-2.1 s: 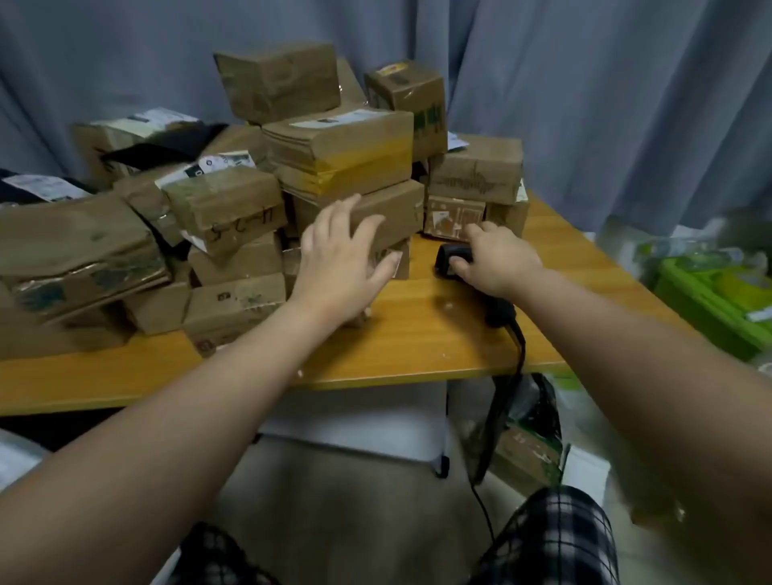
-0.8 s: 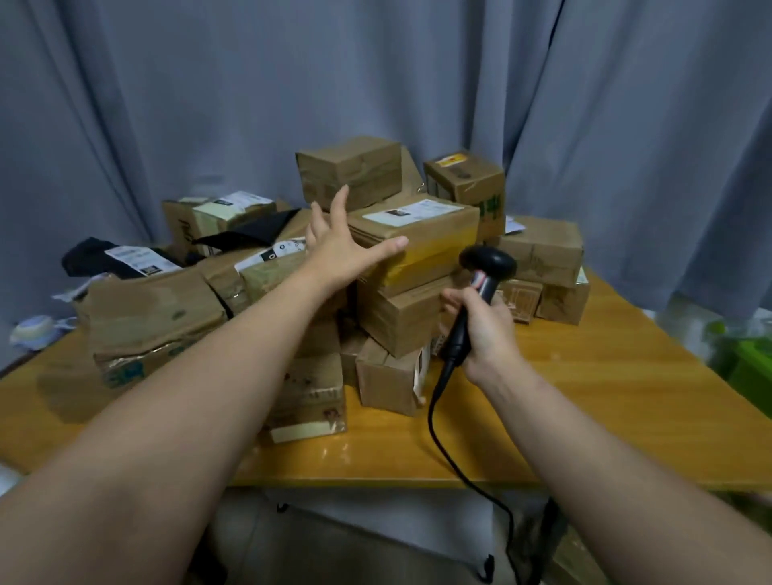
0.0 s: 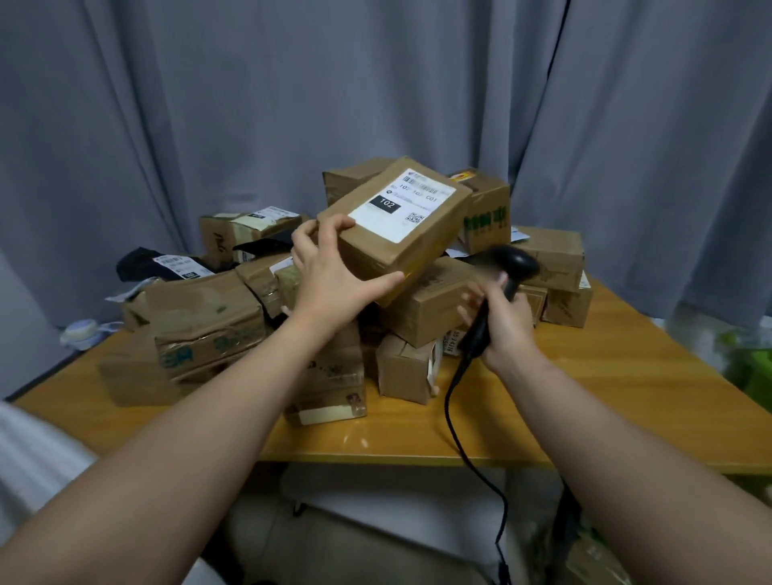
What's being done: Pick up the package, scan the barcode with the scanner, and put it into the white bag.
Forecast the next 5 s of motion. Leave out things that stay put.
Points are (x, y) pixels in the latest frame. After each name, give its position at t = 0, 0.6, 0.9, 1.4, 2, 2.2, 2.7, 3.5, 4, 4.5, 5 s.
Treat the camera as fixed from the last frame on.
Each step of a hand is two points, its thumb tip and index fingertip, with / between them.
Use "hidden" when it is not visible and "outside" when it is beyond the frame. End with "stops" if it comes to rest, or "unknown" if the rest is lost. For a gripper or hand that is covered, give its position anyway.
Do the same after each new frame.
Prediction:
black handheld barcode scanner: (497, 289) (485, 318) (525, 303) (478, 295) (423, 309) (421, 312) (430, 322) (253, 404) (66, 576) outside (132, 574)
cardboard box with yellow tape and 102 label: (398, 227) (411, 284) (441, 293) (357, 263) (334, 266) (331, 267) (333, 269) (183, 368) outside outside hidden
left hand: (399, 271)/(351, 217) (420, 356)/(364, 297) (381, 298)/(360, 275) (341, 299)/(296, 249) (325, 297)/(283, 259) (324, 300)/(284, 263) (327, 302)/(285, 264) (202, 434)/(131, 391) outside outside outside
right hand: (477, 278)/(484, 278) (434, 299)/(436, 293) (474, 309)/(473, 300) (442, 305)/(445, 301) (396, 331)/(404, 343) (394, 335)/(402, 349) (403, 344)/(412, 358) (227, 435)/(247, 456) outside outside/(127, 583) outside/(145, 564)

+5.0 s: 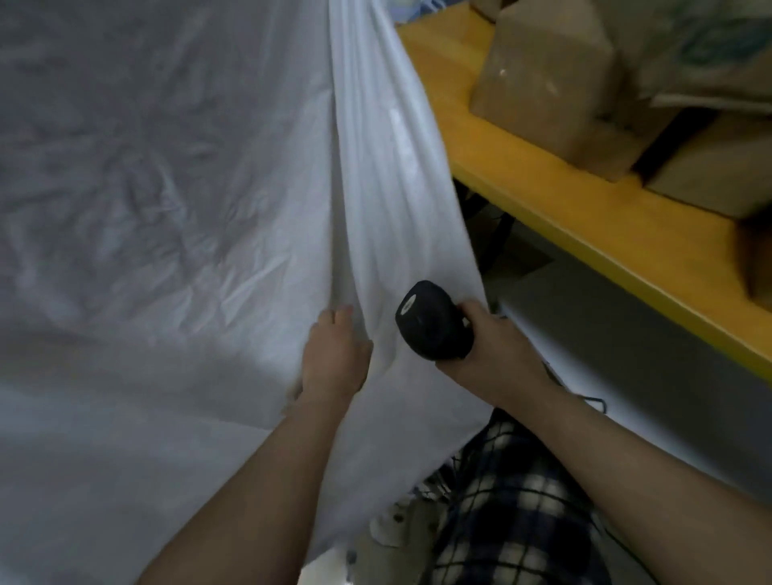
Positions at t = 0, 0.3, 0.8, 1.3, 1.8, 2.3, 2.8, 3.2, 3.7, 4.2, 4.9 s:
black handheld barcode scanner: (434, 323) (698, 342) outside outside hidden hidden hidden hidden hidden hidden hidden
left hand: (364, 331)/(347, 306) (533, 293)/(513, 225) unknown
right hand: (431, 350)/(447, 323) (651, 367)/(698, 319) outside outside unknown

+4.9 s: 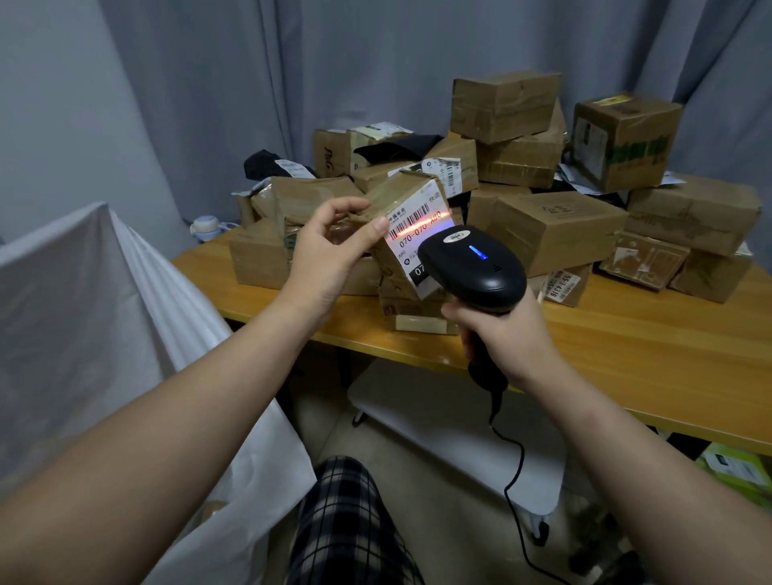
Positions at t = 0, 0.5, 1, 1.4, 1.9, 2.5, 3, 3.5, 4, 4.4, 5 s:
black handheld barcode scanner: (475, 281) (245, 369) (234, 433) (236, 420) (331, 331) (436, 264) (423, 264) (511, 227) (635, 185) (653, 233) (593, 206)
small cardboard box with handwriting and 070 label: (410, 235) (149, 380) (190, 468) (208, 492) hidden hidden hidden hidden hidden hidden hidden
worn cardboard box with teal print and 010 label: (304, 205) (304, 205) (304, 205) (304, 205) (304, 205) (304, 205) (295, 208) (396, 179) (499, 169) (535, 241) (486, 158)
left hand: (383, 221)/(370, 204) (141, 396)/(114, 398) (204, 463)/(180, 475) (194, 452)/(187, 454) (277, 336)/(270, 316) (323, 249)/(333, 188) (285, 267)/(260, 213) (349, 227)/(333, 224) (434, 143)/(432, 111) (495, 159)/(480, 135) (468, 186)/(424, 159)
right hand: (441, 306)/(461, 317) (235, 403)/(253, 404) (235, 447)/(242, 433) (236, 439)/(245, 420) (314, 361)/(323, 349) (410, 283)/(416, 272) (397, 279)/(403, 276) (472, 229)/(485, 210) (567, 199)/(593, 163) (595, 258)/(594, 221) (544, 218)/(557, 209)

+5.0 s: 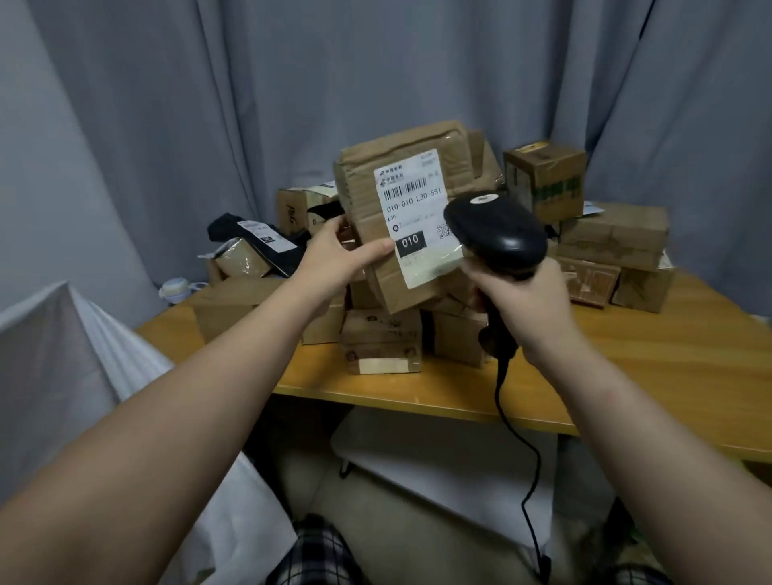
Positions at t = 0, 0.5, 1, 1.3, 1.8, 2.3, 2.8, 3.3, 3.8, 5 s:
black handheld barcode scanner: (497, 251) (473, 276) (462, 280) (387, 289) (197, 443) (203, 492) (191, 501) (288, 366) (477, 352) (488, 366)
worn cardboard box with teal print and 010 label: (410, 215) (396, 236) (389, 236) (326, 251) (83, 481) outside outside hidden hidden hidden
small cardboard box with red print and 150 label: (382, 341) (382, 341) (382, 341) (382, 341) (382, 341) (382, 341) (382, 341) (382, 341) (396, 339) (398, 372)
left hand: (396, 240)/(361, 218) (382, 255)/(355, 232) (375, 257)/(347, 236) (312, 288)/(270, 257) (113, 500)/(39, 530) outside (143, 584)/(123, 584) (243, 379)/(242, 367) (407, 330)/(394, 300) (365, 322)/(373, 355)
right hand: (460, 264)/(468, 256) (446, 293)/(451, 300) (433, 297)/(440, 299) (361, 307)/(365, 316) (190, 473)/(203, 471) (207, 508)/(214, 499) (196, 513)/(207, 501) (280, 393)/(291, 377) (456, 365)/(460, 351) (466, 372)/(468, 373)

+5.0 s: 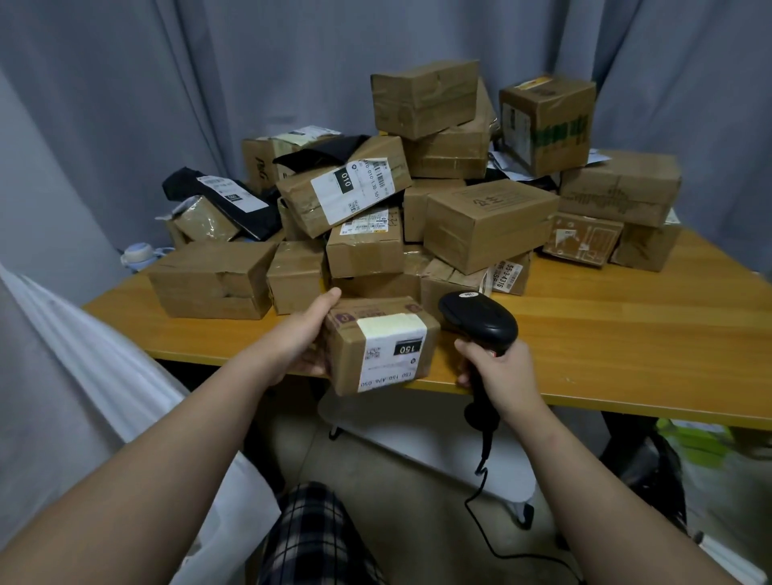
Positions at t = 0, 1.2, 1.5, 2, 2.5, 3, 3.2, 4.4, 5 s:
black handheld barcode scanner: (480, 335) (473, 299) (452, 303) (458, 342) (441, 373) (455, 379) (460, 377) (165, 473) (202, 453)
small cardboard box with red print and 150 label: (381, 344) (393, 305) (393, 338) (371, 317) (371, 310) (373, 310) (374, 310) (115, 527) (175, 516)
left hand: (342, 290)/(352, 326) (392, 312)/(328, 250) (373, 355)/(369, 264) (364, 346)/(336, 291) (358, 352)/(334, 291) (362, 346)/(337, 288) (363, 345)/(337, 288) (111, 528)/(82, 556) (179, 503)/(176, 517)
right hand: (456, 343)/(458, 344) (428, 341)/(439, 293) (432, 363)/(425, 301) (427, 354)/(432, 357) (413, 387)/(422, 385) (442, 404)/(445, 401) (446, 401)/(448, 403) (164, 497)/(175, 486) (206, 475)/(199, 455)

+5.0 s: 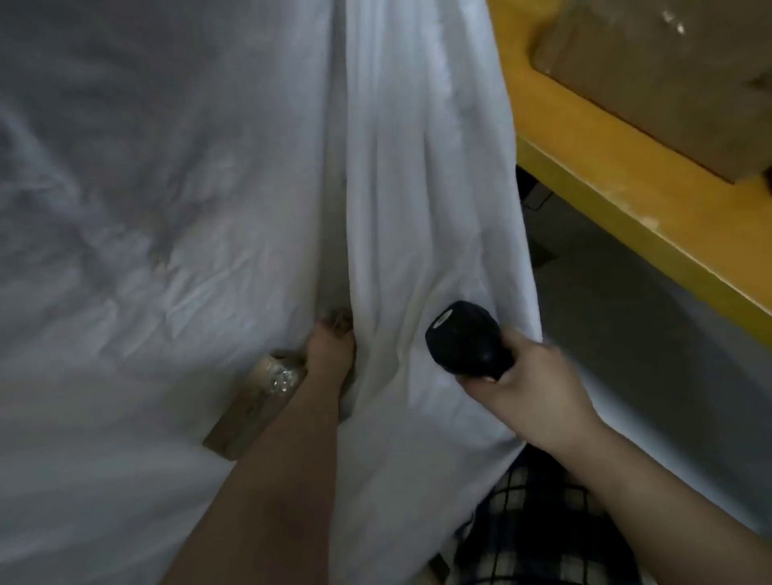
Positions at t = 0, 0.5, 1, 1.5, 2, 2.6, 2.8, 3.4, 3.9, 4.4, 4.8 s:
black handheld barcode scanner: (467, 343) (701, 405) hidden hidden hidden hidden hidden hidden hidden hidden hidden
left hand: (354, 324)/(342, 330) (480, 320)/(461, 269) outside unknown
right hand: (456, 373)/(469, 348) (655, 443)/(695, 416) outside unknown

